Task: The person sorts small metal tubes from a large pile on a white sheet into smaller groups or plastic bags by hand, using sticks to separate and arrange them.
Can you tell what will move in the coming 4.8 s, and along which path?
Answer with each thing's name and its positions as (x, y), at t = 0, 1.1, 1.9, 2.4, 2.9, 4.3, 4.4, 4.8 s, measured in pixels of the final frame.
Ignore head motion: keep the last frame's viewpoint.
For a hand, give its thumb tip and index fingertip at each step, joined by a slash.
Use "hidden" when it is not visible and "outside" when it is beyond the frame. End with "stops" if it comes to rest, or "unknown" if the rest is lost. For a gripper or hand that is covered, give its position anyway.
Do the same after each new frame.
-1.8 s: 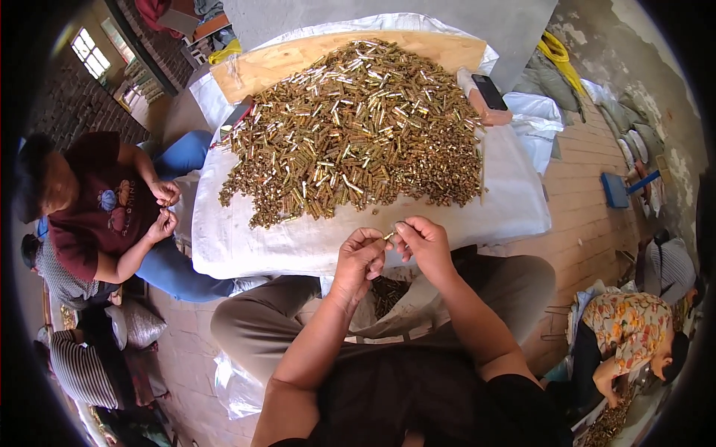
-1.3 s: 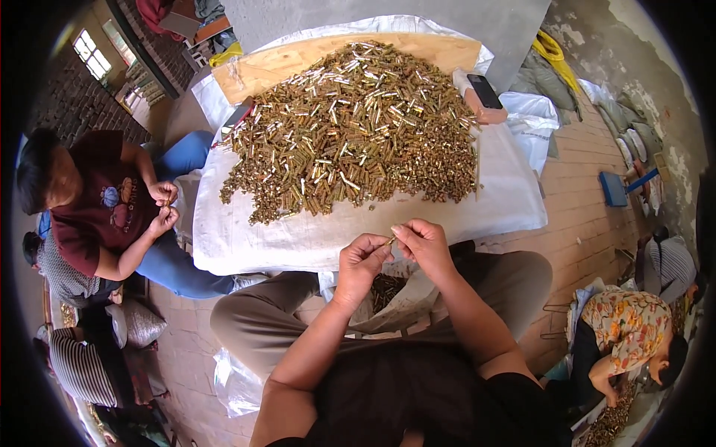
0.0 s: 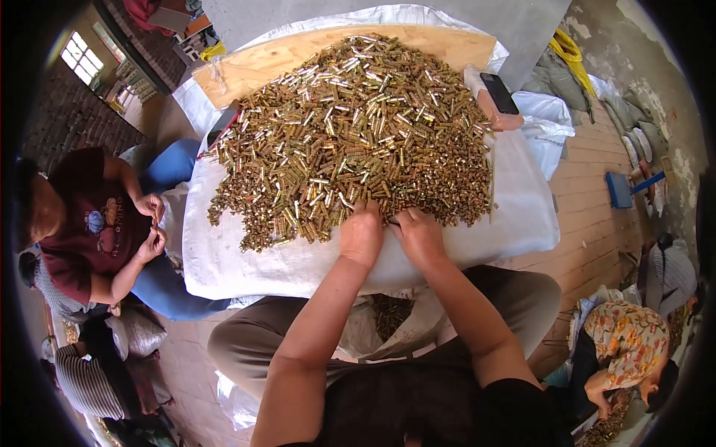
small dark metal pin tool: (393, 223) hidden hidden (410, 228) (414, 226) hidden hidden (391, 221)
left hand: (375, 216)/(373, 217) (396, 272)/(396, 269) (396, 277)/(397, 276) (388, 269)/(384, 267) (368, 217)/(362, 216) (392, 274)/(394, 274) (389, 270)/(391, 273) (374, 240)/(373, 229)
right hand: (396, 228)/(402, 220) (409, 254)/(407, 260) (401, 266)/(411, 270) (401, 230)/(413, 231) (403, 228)/(413, 224) (399, 266)/(411, 270) (391, 266)/(405, 272) (392, 228)/(398, 223)

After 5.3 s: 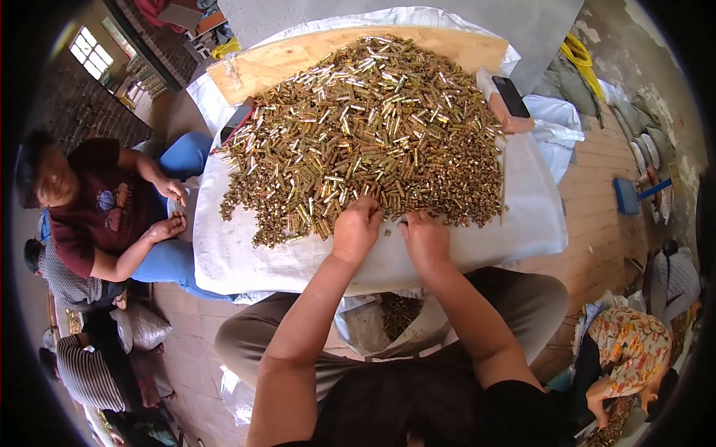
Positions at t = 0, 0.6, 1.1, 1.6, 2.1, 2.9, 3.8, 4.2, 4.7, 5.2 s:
small dark metal pin tool: (403, 221) (412, 242) hidden hidden hidden hidden hidden hidden (412, 229) (417, 229)
small brass tube: hidden (375, 254) (403, 273) (401, 275) (393, 276) (400, 274) (384, 268) hidden hidden hidden
left hand: (378, 213)/(375, 210) (376, 256)/(375, 256) (401, 278)/(401, 275) (398, 280)/(402, 278) (392, 276)/(396, 277) (394, 279)/(399, 277) (386, 271)/(390, 272) (353, 226)/(351, 221) (353, 220)/(360, 207) (389, 232)/(388, 224)
right hand: (400, 229)/(410, 224) (403, 245)/(403, 244) (410, 261)/(411, 269) (406, 264)/(414, 274) (398, 266)/(408, 272) (405, 263)/(408, 273) (390, 262)/(401, 264) (386, 240)/(391, 233) (406, 233)/(406, 228) (414, 231)/(410, 234)

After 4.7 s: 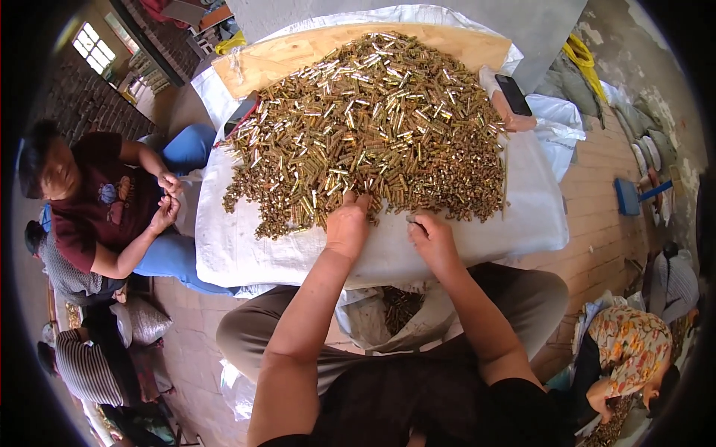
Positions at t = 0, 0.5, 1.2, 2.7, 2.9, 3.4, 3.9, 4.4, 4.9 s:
small brass tube: hidden (388, 223) (412, 265) hidden hidden hidden hidden hidden hidden
small brass tube: hidden hidden hidden hidden (375, 226) (414, 262) (411, 268) (400, 268) (393, 254)
left hand: (358, 214)/(364, 200) (394, 225)/(393, 217) (410, 271)/(410, 267) (370, 221)/(369, 211) (377, 228)/(377, 220) (413, 270)/(411, 266) (409, 272)/(411, 272) (402, 269)/(405, 271) (393, 253)/(395, 254)
right hand: (410, 227)/(410, 223) (418, 224)/(414, 227) (419, 255)/(423, 265) (404, 226)/(408, 221) (412, 229)/(409, 227) (422, 252)/(420, 260) (416, 262)/(424, 264) (408, 262)/(412, 266) (399, 253)/(403, 256)

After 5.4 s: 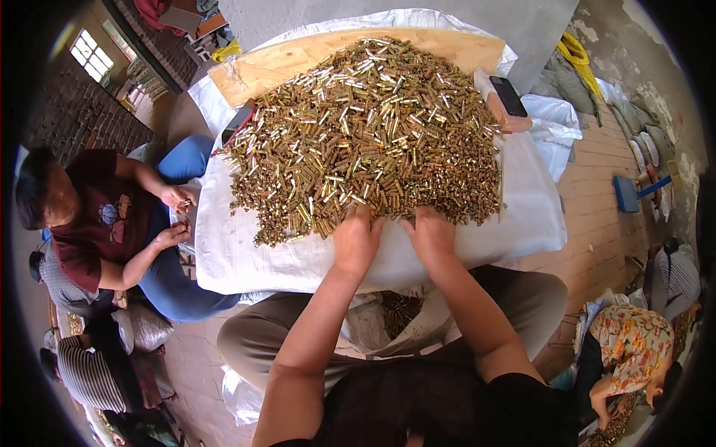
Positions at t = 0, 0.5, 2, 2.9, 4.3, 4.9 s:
small dark metal pin tool: hidden (415, 223) hidden hidden hidden (413, 247)
small brass tube: hidden (384, 229) (388, 265) (395, 271) (394, 275) (389, 259)
left hand: (382, 220)/(374, 219) (387, 233)/(381, 234) (389, 271)/(393, 266) (395, 275)/(397, 275) (396, 274)/(400, 276) (390, 262)/(394, 262)
right hand: (405, 221)/(421, 218) (403, 224)/(405, 223) (388, 253)/(393, 258) (397, 265)/(408, 268) (396, 267)/(410, 272) (404, 250)/(405, 253)

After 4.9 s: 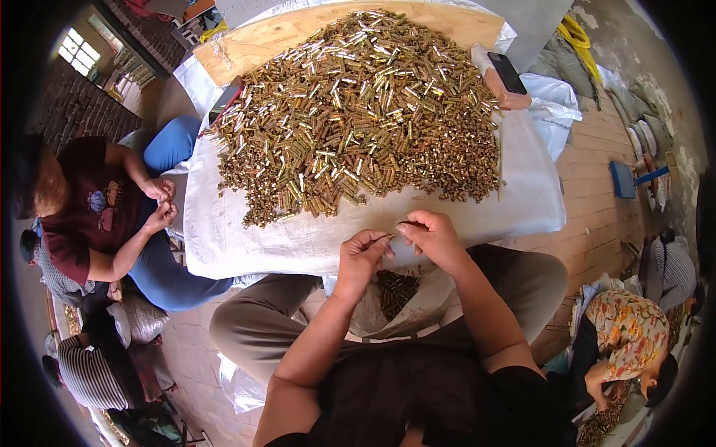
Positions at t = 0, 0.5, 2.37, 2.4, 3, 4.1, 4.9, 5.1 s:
small brass tube: (386, 237) (398, 248) hidden hidden hidden hidden hidden hidden
small brass tube: hidden hidden (379, 223) (382, 225) (410, 246) (403, 243) (406, 261) (400, 262)
left hand: (386, 240)/(390, 239) (392, 253)/(397, 249) (372, 223)/(371, 218) (376, 228)/(375, 221) (407, 254)/(408, 249) (397, 252)/(402, 246) (400, 265)/(406, 260) (397, 266)/(401, 260)
right hand: (402, 227)/(402, 231) (406, 241)/(407, 248) (409, 212)/(406, 210) (410, 215)/(406, 213) (421, 233)/(418, 242) (411, 227)/(415, 241) (500, 178)/(504, 181) (502, 166)/(507, 168)

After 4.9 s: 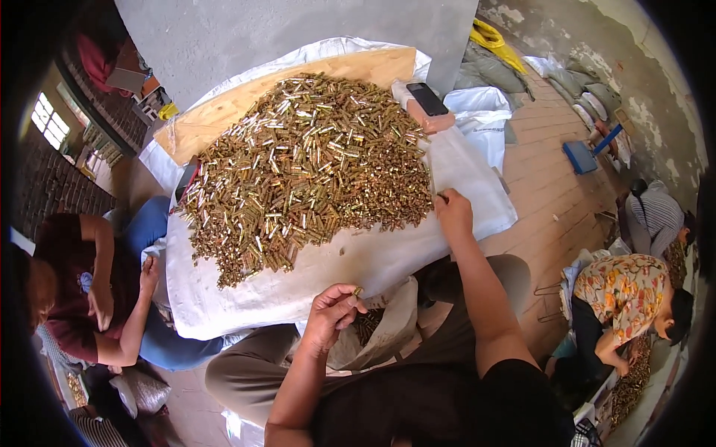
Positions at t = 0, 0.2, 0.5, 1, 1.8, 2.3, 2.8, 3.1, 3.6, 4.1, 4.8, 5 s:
thin wooden stick: (432, 179) (431, 179) (430, 175) (404, 279) (421, 326) (419, 322) (425, 343) (418, 328) (418, 326) (414, 322) (431, 182) (431, 177)
small brass tube: (357, 293) (353, 295) (360, 290) (345, 328) (355, 349) (355, 346) (363, 343) (371, 350) (370, 345) (371, 346) (348, 313) (342, 295)
left hand: (352, 298)/(357, 292) (351, 299)/(353, 293) (359, 296)/(359, 290) (344, 335)/(350, 324) (354, 355)/(359, 344) (356, 351)/(361, 341) (364, 349)/(363, 337) (370, 358)/(375, 347) (372, 350)/(373, 340) (372, 351)/(374, 340) (351, 318)/(358, 316) (344, 301)/(350, 294)
right hand: (436, 198)/(441, 200) (438, 186)/(444, 187) (437, 181)/(442, 181) (408, 271)/(403, 270) (417, 317)/(412, 313) (408, 322)/(400, 320) (398, 343)/(393, 343) (401, 330)/(394, 338) (391, 335)/(385, 339) (389, 335)/(384, 338) (434, 199)/(444, 207) (439, 191)/(449, 191)

